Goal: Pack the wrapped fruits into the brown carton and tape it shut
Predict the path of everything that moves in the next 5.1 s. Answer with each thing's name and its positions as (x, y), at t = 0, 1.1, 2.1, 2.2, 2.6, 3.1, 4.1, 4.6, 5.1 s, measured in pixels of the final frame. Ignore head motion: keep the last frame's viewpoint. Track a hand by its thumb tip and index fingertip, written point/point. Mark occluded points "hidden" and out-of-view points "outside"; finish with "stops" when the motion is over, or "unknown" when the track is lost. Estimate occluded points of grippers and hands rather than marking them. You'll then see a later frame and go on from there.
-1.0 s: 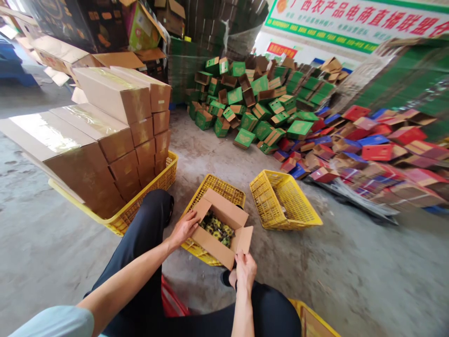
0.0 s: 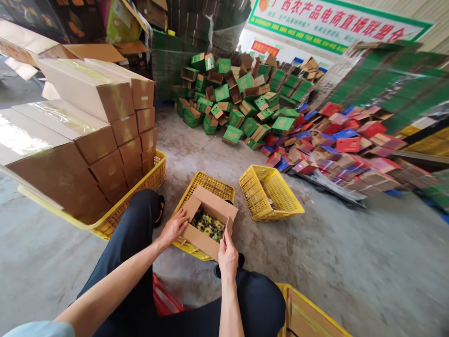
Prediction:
left hand: (187, 221)/(190, 218) (191, 226)/(190, 218) (190, 241)/(190, 217) (189, 243)/(189, 217) (184, 242)/(189, 217) (177, 223)/(185, 216) (183, 212)/(182, 214) stops
right hand: (223, 239)/(226, 228) (217, 239)/(217, 234) (228, 261)/(221, 239) (227, 261)/(221, 239) (227, 259)/(221, 240) (224, 252)/(221, 241) (227, 239)/(228, 237) (227, 236)/(228, 237) (228, 236)/(230, 234)

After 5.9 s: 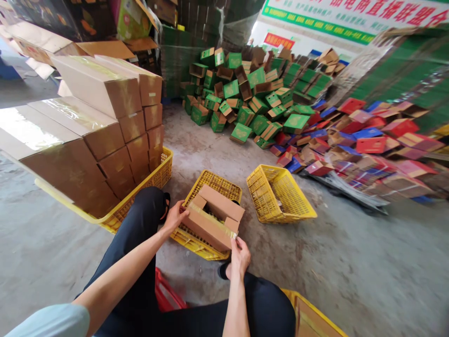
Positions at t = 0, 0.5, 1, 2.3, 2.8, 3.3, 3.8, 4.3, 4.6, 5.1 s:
left hand: (187, 211)/(186, 201) (195, 241)/(207, 227) (193, 244)/(207, 227) (195, 243)/(207, 226) (194, 194)/(193, 196) unknown
right hand: (234, 237)/(234, 237) (233, 236)/(234, 235) (232, 223)/(237, 216) (246, 222)/(239, 223) (241, 221)/(237, 223) (239, 222)/(236, 224) (237, 225)/(237, 224) stops

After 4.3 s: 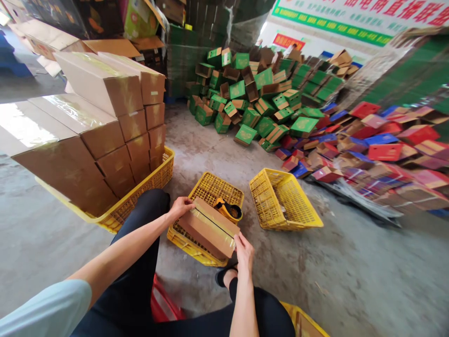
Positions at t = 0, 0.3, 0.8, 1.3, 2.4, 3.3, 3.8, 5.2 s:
right hand: (235, 233)/(237, 231) (235, 234)/(236, 230) (234, 233)/(236, 233) (233, 235)/(237, 233) (231, 236)/(232, 233) (229, 236)/(238, 236) (210, 241)/(233, 228) (219, 234)/(241, 230)

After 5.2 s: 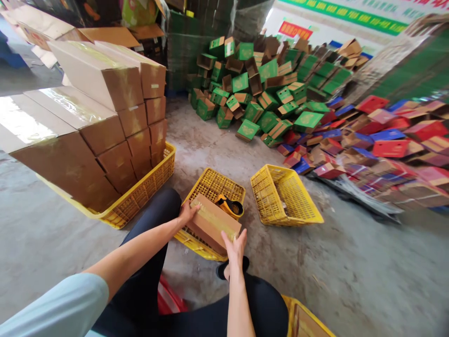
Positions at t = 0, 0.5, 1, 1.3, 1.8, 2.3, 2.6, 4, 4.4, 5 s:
right hand: (221, 231)/(243, 227) (237, 234)/(236, 230) (231, 230)/(232, 231) (231, 230)/(233, 233) (208, 237)/(222, 213) (208, 236)/(211, 209) (208, 236)/(210, 209) (232, 229)/(241, 233) unknown

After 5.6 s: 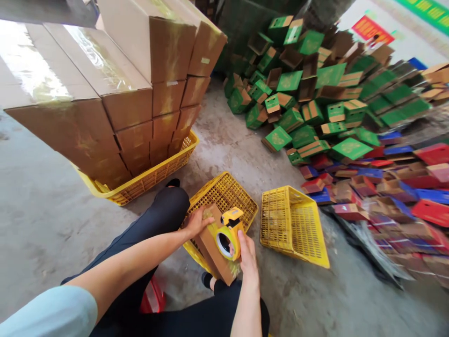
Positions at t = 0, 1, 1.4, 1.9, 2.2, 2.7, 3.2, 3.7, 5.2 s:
yellow tape dispenser: (229, 235) (226, 236) (226, 234) (225, 231) (224, 228) stops
left hand: (212, 219)/(206, 209) (223, 215)/(221, 216) (221, 215)/(221, 214) (221, 215)/(218, 213) (219, 211)/(217, 211) (215, 207)/(213, 208) (215, 207)/(212, 209) (213, 207)/(211, 209) (211, 202)/(209, 204)
right hand: (239, 230)/(232, 240) (234, 234)/(228, 238) (232, 235)/(227, 236) (229, 234)/(224, 239) (229, 230)/(225, 240) (226, 225)/(224, 239) (225, 226)/(223, 238) (224, 224)/(222, 239) (224, 227)/(224, 244)

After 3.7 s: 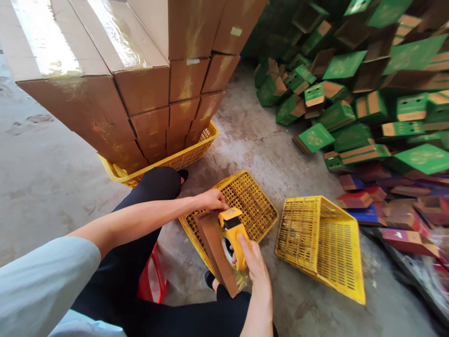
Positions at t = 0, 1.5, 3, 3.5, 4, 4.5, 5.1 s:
brown cardboard carton: (220, 253) (220, 253) (220, 253) (220, 253) (219, 249) (222, 253) (232, 265)
yellow tape dispenser: (234, 238) (235, 240) (232, 241) (233, 242) (232, 242) (234, 246) (236, 249)
left hand: (227, 209)/(224, 211) (225, 203)/(222, 205) (209, 196)/(208, 197) (209, 200)/(208, 202) (211, 207)/(210, 209) (214, 209)/(214, 200) (215, 242)/(229, 216)
right hand: (237, 231)/(233, 247) (237, 235)/(234, 253) (234, 234)/(233, 247) (235, 237)/(233, 248) (236, 237)/(234, 248) (237, 241)/(235, 251) (239, 243)/(235, 255)

